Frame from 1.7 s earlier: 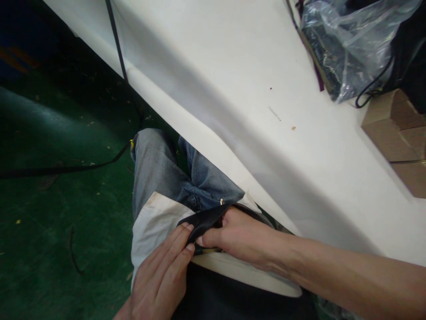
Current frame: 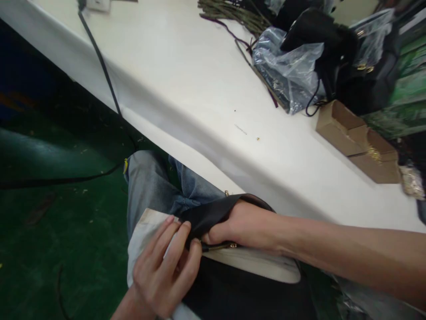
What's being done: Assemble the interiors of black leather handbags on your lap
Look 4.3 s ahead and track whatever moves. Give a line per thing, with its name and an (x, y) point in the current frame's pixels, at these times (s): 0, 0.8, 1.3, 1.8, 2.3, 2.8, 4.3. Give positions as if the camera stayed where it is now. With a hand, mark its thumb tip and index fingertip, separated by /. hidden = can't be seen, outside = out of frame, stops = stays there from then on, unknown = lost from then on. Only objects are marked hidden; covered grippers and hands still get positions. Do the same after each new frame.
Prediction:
black leather handbag: (240, 258) (241, 240) (242, 246) (246, 253) (243, 260) (240, 258) (226, 271)
left hand: (187, 248)/(199, 243) (192, 241)/(201, 232) (197, 246)/(207, 234) (195, 250)/(204, 242) (191, 246)/(201, 238) (192, 226)/(199, 224) (185, 221)/(196, 224)
right hand: (208, 243)/(211, 237) (210, 219)/(211, 228) (214, 221)/(218, 232) (211, 232)/(220, 236) (208, 230)/(210, 237) (209, 228)/(208, 228) (203, 232)/(205, 235)

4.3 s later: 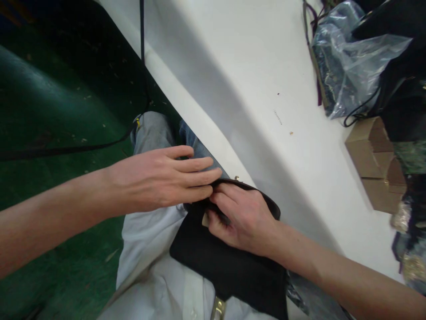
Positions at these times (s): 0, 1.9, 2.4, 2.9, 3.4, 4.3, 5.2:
black leather handbag: (230, 249) (224, 232) (236, 192) (238, 199) (240, 201) (250, 196) (245, 202)
left hand: (198, 195)/(208, 200) (219, 277)/(221, 257) (213, 239)/(222, 220) (219, 218)/(218, 221) (233, 244)/(219, 239) (229, 224)/(227, 239) (222, 232)/(228, 236)
right hand: (213, 209)/(213, 212) (224, 256)/(230, 262) (241, 228)/(226, 220) (238, 228)/(237, 231) (240, 231)/(239, 238) (252, 227)/(255, 235) (249, 230)/(248, 238)

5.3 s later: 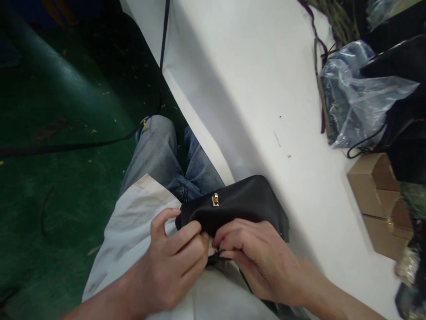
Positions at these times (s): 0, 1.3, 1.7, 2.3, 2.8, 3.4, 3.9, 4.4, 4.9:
black leather handbag: (232, 218) (240, 227) (241, 225) (238, 227) (242, 237) (237, 222) (235, 221) (233, 223) (231, 223)
left hand: (198, 247)/(206, 253) (195, 230)/(210, 231) unknown
right hand: (229, 248)/(224, 255) (208, 229)/(213, 228) (213, 227)/(210, 233) (218, 237)/(215, 239) (222, 248)/(225, 240) (233, 234)/(215, 239) (228, 230)/(221, 245) (223, 229)/(218, 240) (222, 242)/(210, 234)

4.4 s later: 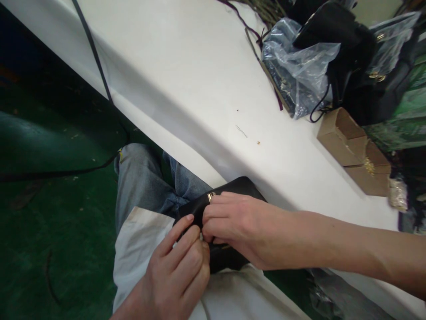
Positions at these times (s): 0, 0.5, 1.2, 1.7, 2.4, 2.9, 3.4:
black leather handbag: (225, 227) (222, 229) (221, 237) (229, 279) (238, 263) (241, 253) (239, 244)
left hand: (203, 258)/(212, 256) (194, 242)/(206, 246) (196, 260)/(191, 242) (203, 220)/(194, 240) (189, 237)/(205, 242) (222, 258)/(214, 250) (221, 248)/(214, 252)
right hand: (217, 237)/(215, 250) (217, 251)/(205, 248) (210, 245)/(207, 248) (228, 260)/(211, 259) (222, 245)/(206, 245) (220, 240)/(210, 241) (222, 239)/(212, 235)

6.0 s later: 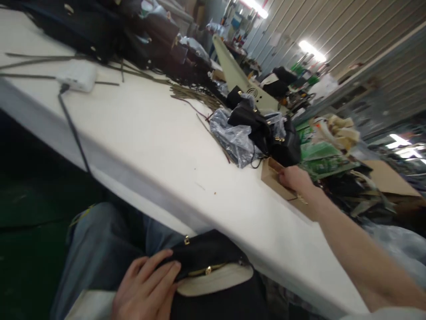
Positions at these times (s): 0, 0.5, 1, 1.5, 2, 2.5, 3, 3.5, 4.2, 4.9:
black leather handbag: hidden (206, 290) (200, 298) (197, 295) (194, 291) (196, 294) (196, 296) (193, 296) (193, 296) (193, 306)
right hand: (276, 175)/(280, 175) (260, 179)/(262, 181) (184, 265)/(185, 277) (183, 271)/(184, 279) (180, 260)/(178, 273) (180, 262)/(179, 273) (181, 261)/(179, 273) (186, 260)/(175, 275) (189, 267)/(175, 283) (213, 282)/(196, 282)

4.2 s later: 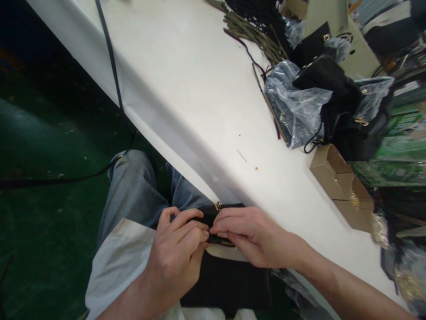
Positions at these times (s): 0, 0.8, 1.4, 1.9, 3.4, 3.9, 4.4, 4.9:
black leather handbag: (228, 260) (224, 266) (217, 272) (205, 280) (192, 304) (194, 298) (207, 271) (220, 262)
left hand: (203, 230)/(209, 244) (199, 214)/(215, 207) (187, 224)/(213, 213) (190, 214)/(198, 208) (205, 271)/(215, 257) (180, 265)/(201, 242) (197, 253)/(203, 225) (213, 249)/(210, 219)
right hand: (225, 233)/(209, 242) (244, 253)/(226, 246) (227, 249)/(221, 243) (225, 246)/(212, 243) (252, 280)/(225, 277) (228, 235)/(215, 236) (191, 195)/(194, 197) (213, 240)/(210, 240)

